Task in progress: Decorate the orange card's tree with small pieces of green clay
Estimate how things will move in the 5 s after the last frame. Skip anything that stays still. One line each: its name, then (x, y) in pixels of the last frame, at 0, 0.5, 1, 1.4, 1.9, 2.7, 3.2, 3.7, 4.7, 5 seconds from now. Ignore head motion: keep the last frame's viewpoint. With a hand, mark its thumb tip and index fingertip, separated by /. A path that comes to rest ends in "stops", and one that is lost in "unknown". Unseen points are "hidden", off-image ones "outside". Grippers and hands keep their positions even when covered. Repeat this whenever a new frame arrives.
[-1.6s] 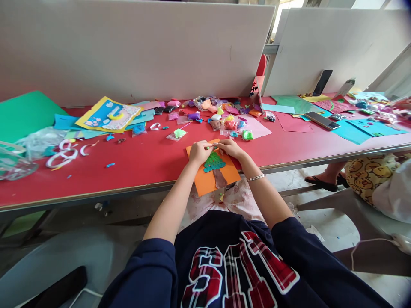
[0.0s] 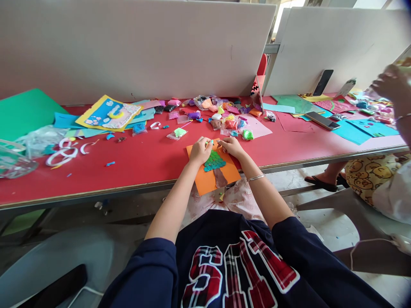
small light green clay piece: (210, 143) (207, 146) (207, 146) (207, 146) (207, 146) (208, 146) (208, 147) (208, 147) (209, 158) (205, 158)
left hand: (210, 141)/(211, 145) (214, 142)/(213, 144) (212, 143)/(212, 143) (214, 144)/(211, 146) (213, 142)/(212, 144) (215, 143)/(211, 149) (216, 147)/(213, 149) (215, 146)/(215, 146) (217, 159)/(221, 159) (205, 158)/(217, 156)

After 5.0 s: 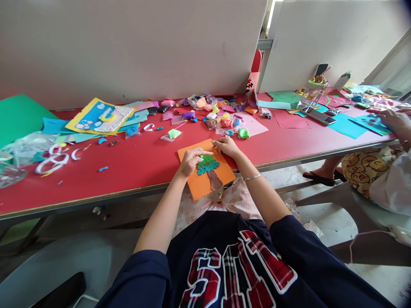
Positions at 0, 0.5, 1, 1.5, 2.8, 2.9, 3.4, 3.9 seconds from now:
small light green clay piece: (201, 158) (203, 150) stops
left hand: (201, 158)/(213, 156) (206, 169)/(209, 162) (210, 170)/(210, 164) (209, 170)/(210, 164) (205, 163)/(208, 165) (206, 163)/(208, 164) (206, 162)/(207, 164) (203, 152)/(203, 152)

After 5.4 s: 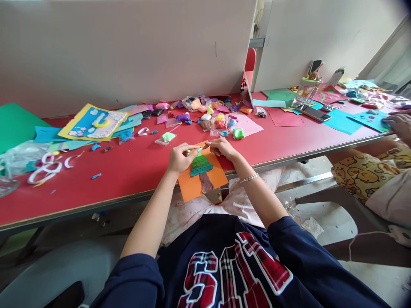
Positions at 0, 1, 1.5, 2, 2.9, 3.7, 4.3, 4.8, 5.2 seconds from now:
left hand: (198, 150)/(200, 148) (198, 165)/(203, 168) (197, 165)/(201, 168) (198, 161)/(197, 163) (198, 167)/(200, 168) (201, 150)/(202, 149) (201, 150)/(203, 150) (200, 166)/(201, 164) (201, 167)/(203, 165)

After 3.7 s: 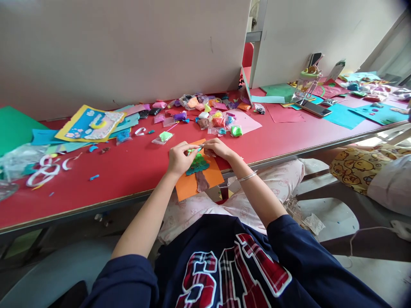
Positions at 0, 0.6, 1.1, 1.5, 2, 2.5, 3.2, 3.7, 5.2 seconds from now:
left hand: (198, 149)/(199, 148) (198, 149)/(200, 149) (197, 165)/(199, 163) (199, 166)/(201, 164) (199, 164)/(201, 167) (196, 149)/(197, 148) (183, 161)/(189, 155) (198, 172)/(198, 164) (186, 164)/(182, 157)
right hand: (202, 146)/(204, 152) (198, 146)/(208, 154) (201, 144)/(204, 152) (201, 144)/(203, 152) (200, 146)/(203, 153) (197, 145)/(208, 155) (199, 145)/(208, 153) (200, 147)/(205, 154) (199, 165)/(197, 165)

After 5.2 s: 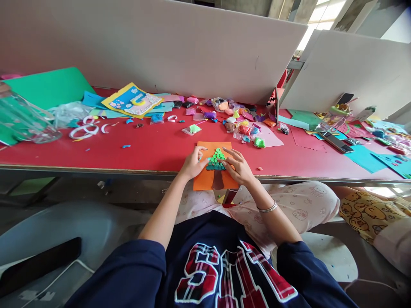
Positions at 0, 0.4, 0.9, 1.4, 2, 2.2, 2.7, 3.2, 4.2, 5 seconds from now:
small light green clay piece: (218, 151) (218, 151) (218, 151) (218, 151) (218, 151) (218, 151) (218, 151) (223, 138) (223, 141) (222, 142)
left hand: (207, 159)/(205, 151) (208, 159)/(206, 152) (214, 157)/(211, 153) (218, 162)/(218, 160) (214, 161)/(216, 161) (214, 161)/(217, 161) (217, 154)/(215, 154) (222, 138)/(222, 137) (223, 143)/(223, 140) (223, 143)/(223, 140)
right hand: (222, 163)/(218, 162) (221, 164)/(218, 166) (227, 154)/(224, 157) (230, 150)/(232, 161) (228, 153)/(234, 163) (227, 153)/(233, 163) (228, 150)/(228, 159) (224, 134)/(222, 143) stops

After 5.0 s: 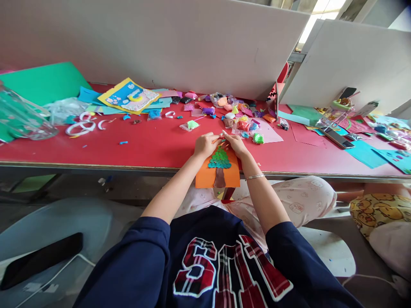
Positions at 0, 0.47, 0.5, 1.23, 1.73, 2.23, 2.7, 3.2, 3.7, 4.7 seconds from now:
small light green clay piece: (220, 138) hidden hidden hidden hidden (220, 147) stops
left hand: (221, 139)/(221, 136) (222, 138)/(222, 141) (222, 137)/(222, 140) (223, 137)/(222, 140) (224, 139)/(221, 134) (202, 131)/(204, 126) (204, 128)/(202, 121) (224, 140)/(225, 138) (222, 137)/(219, 140) (217, 135)/(217, 132)
right hand: (220, 131)/(220, 141) (221, 131)/(224, 142) (221, 130)/(224, 142) (221, 132)/(221, 140) (221, 131)/(218, 139) (227, 127)/(229, 137) (227, 125)/(220, 136) stops

